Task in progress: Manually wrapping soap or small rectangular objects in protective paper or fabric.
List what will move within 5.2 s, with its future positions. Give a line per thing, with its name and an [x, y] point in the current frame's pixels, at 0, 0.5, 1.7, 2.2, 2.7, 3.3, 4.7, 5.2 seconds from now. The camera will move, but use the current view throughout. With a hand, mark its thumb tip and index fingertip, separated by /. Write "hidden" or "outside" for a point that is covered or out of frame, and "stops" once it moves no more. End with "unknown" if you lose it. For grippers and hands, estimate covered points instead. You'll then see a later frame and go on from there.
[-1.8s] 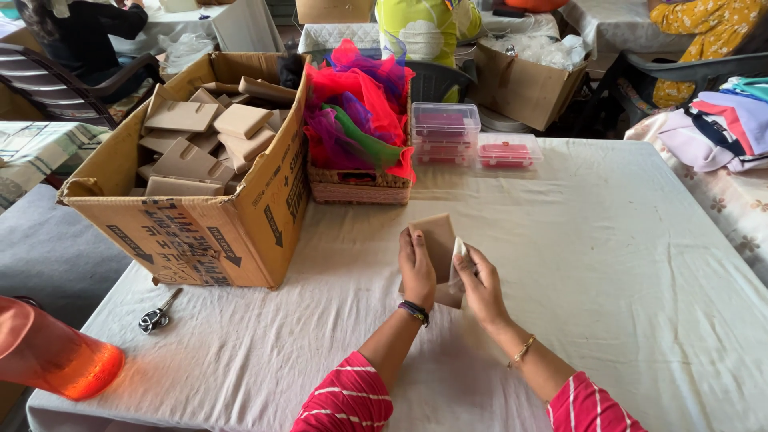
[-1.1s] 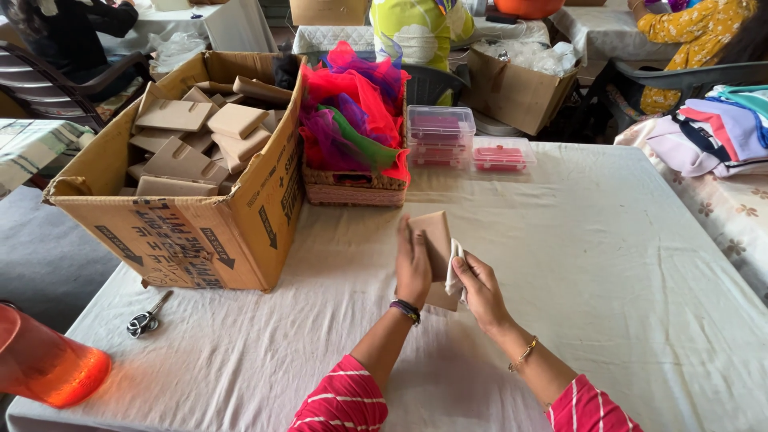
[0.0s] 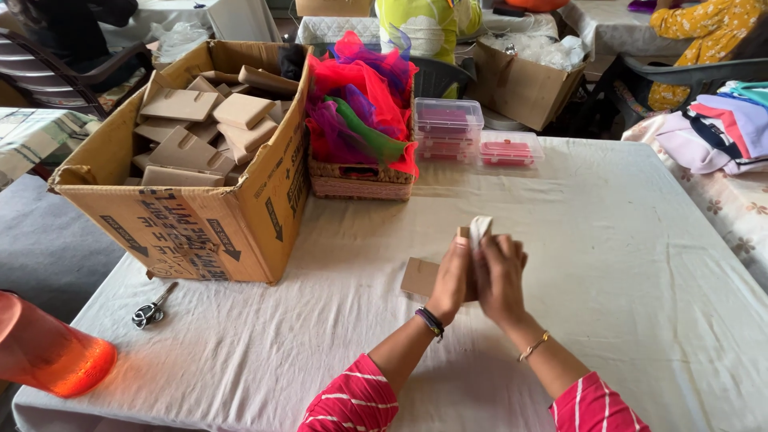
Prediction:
flat tan rectangular block: [466, 259] [459, 255] [432, 239] [446, 244] [473, 254] [463, 249] [443, 251] [437, 245]
small white cloth: [480, 233] [470, 253] [463, 267] [473, 270] [491, 232] [486, 254] [442, 256] [439, 262]
left hand: [459, 240]/[477, 229] [453, 236]/[451, 217] [426, 222]/[425, 218] [437, 226]/[432, 215] [469, 241]/[480, 221] [455, 233]/[459, 218] [400, 227]/[436, 216] [390, 220]/[419, 204]
right hand: [477, 250]/[477, 236] [472, 260]/[460, 264] [462, 261]/[455, 273] [477, 255]/[462, 265] [488, 250]/[487, 244] [489, 247]/[483, 260] [445, 287]/[442, 262] [439, 288]/[437, 265]

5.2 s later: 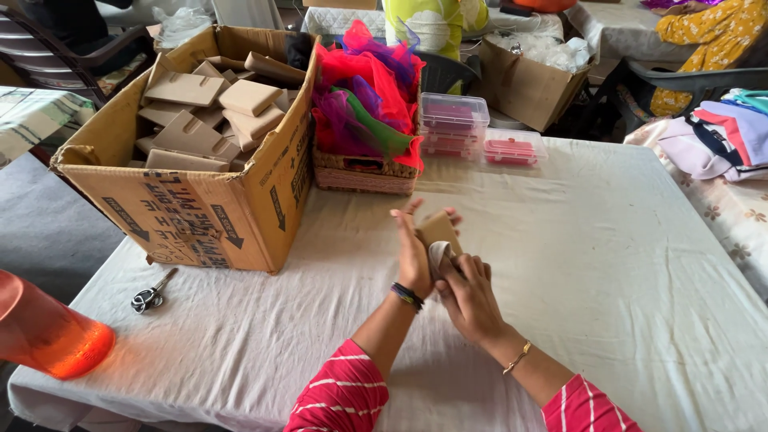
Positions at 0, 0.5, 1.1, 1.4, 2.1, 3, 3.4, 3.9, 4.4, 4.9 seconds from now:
flat tan rectangular block: [439, 238] [433, 240] [439, 255] [438, 243] [506, 241] stops
flat tan rectangular block: [431, 276] [431, 276] [431, 276] [431, 276] [465, 264] [470, 238] [466, 238] [462, 241] [469, 245] [492, 253]
small white cloth: [438, 256] [447, 250] [463, 265] [474, 269] [522, 242] [463, 251] [459, 256] [465, 244] [480, 236] [487, 226]
left hand: [390, 211]/[419, 196] [413, 214]/[428, 205] [440, 220]/[428, 206] [419, 210]/[410, 199] [463, 287]/[453, 253] [447, 229]/[480, 238] [438, 227]/[476, 231] [433, 230]/[468, 231] [436, 230]/[464, 225] [455, 237]/[477, 233]
right hand: [438, 282]/[436, 259] [444, 277]/[444, 256] [463, 255]/[464, 268] [469, 252]/[463, 265] [529, 229]/[528, 240] [469, 267]/[468, 251] [466, 269]/[465, 261] [469, 260]/[468, 234] [483, 253]/[480, 230] [489, 242]/[490, 220]

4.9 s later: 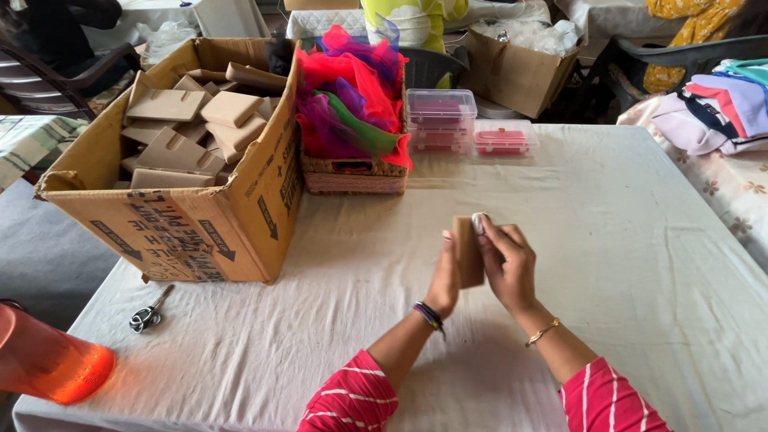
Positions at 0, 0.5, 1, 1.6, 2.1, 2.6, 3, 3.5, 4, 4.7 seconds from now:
flat tan rectangular block: [468, 252] [477, 265] [447, 237] [456, 243] [478, 258] [470, 253] [446, 240] [470, 264] [486, 262] [475, 250]
small white cloth: [479, 223] [476, 235] [468, 247] [481, 252] [502, 245] [494, 252] [473, 270] [476, 235] [498, 227] [485, 234]
left hand: [448, 236]/[472, 230] [452, 241]/[484, 236] [447, 230]/[449, 224] [456, 231]/[448, 226] [474, 242]/[464, 230] [461, 235]/[452, 222] [434, 224]/[423, 209] [462, 239]/[480, 217] [464, 237]/[490, 227] [486, 265]/[492, 250]
right hand: [482, 239]/[481, 217] [478, 248]/[476, 227] [467, 257]/[466, 233] [483, 243]/[471, 249] [503, 228]/[491, 229] [493, 235]/[483, 242] [473, 256]/[466, 268] [485, 246]/[479, 225] [502, 233]/[498, 219] [491, 240]/[490, 225]

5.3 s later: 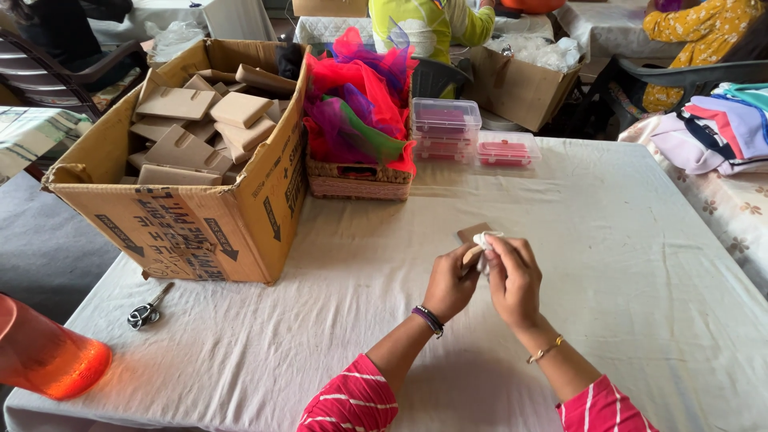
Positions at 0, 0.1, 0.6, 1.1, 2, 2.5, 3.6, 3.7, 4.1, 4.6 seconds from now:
flat tan rectangular block: [472, 256] [472, 256] [474, 253] [473, 253] [474, 249] [440, 247] [455, 261] [450, 257] [461, 263] [449, 258]
small white cloth: [485, 245] [485, 244] [486, 238] [487, 239] [491, 236] [464, 278] [474, 274] [470, 271] [477, 261] [474, 245]
left hand: [479, 262]/[484, 249] [482, 264]/[487, 249] [477, 264]/[481, 246] [477, 265]/[481, 249] [483, 259]/[486, 248] [434, 220]/[431, 224] [460, 233]/[447, 244] [454, 231]/[444, 241] [461, 232]/[455, 241] [448, 228]/[442, 241]
right hand: [490, 249]/[488, 235] [490, 248]/[489, 234] [495, 245]/[491, 231] [493, 247]/[490, 231] [498, 241]/[495, 229] [460, 260]/[453, 267] [479, 249]/[466, 255] [470, 253]/[458, 268] [485, 244]/[469, 254] [481, 256]/[470, 243]

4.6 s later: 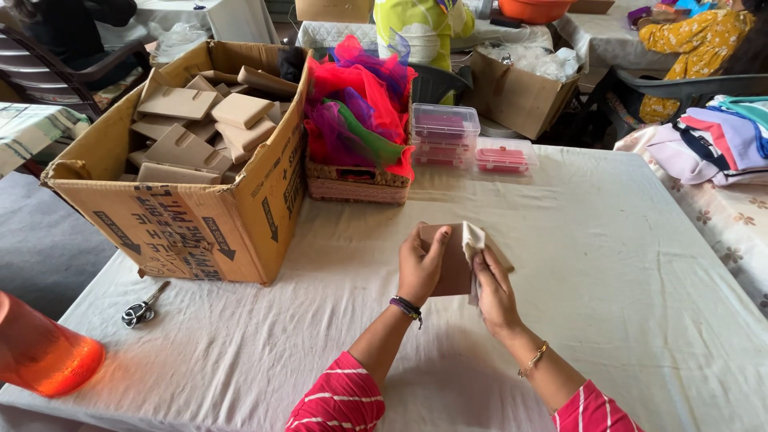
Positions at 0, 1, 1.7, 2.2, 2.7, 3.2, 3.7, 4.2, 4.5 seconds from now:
flat tan rectangular block: [448, 259] [443, 256] [438, 255] [477, 270] [465, 258] [481, 249] [490, 270] [479, 238] [487, 253]
small white cloth: [473, 247] [462, 286] [464, 282] [511, 244] [501, 252] [498, 235] [505, 230] [482, 242] [509, 234]
left hand: [448, 230]/[441, 242] [441, 228]/[437, 232] [440, 230]/[435, 233] [478, 276]/[476, 266] [459, 251]/[447, 227] [481, 259]/[471, 234] [473, 250]/[503, 267] [448, 237]/[481, 223] [489, 288]/[501, 235]
right hand: [480, 259]/[469, 245] [463, 266]/[448, 265] [457, 271]/[447, 268] [501, 238]/[489, 241] [513, 239]/[484, 230] [505, 243]/[501, 222] [500, 246]/[502, 226] [480, 263]/[475, 239] [505, 245]/[504, 224]

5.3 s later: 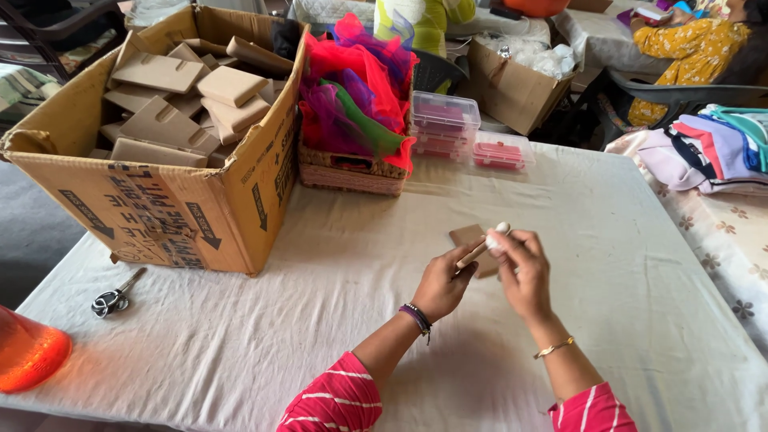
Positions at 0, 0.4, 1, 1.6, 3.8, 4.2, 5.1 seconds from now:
flat tan rectangular block: [475, 252] [484, 248] [483, 259] [481, 256] [480, 263] [478, 266] [454, 252]
small white cloth: [496, 238] [483, 250] [513, 237] [511, 250] [492, 249] [490, 253] [479, 242]
right hand: [496, 251]/[490, 231] [485, 263]/[478, 243] [503, 251]/[502, 233] [515, 239]/[502, 229] [482, 256]/[482, 241] [492, 254]/[482, 242] [496, 233]/[483, 236]

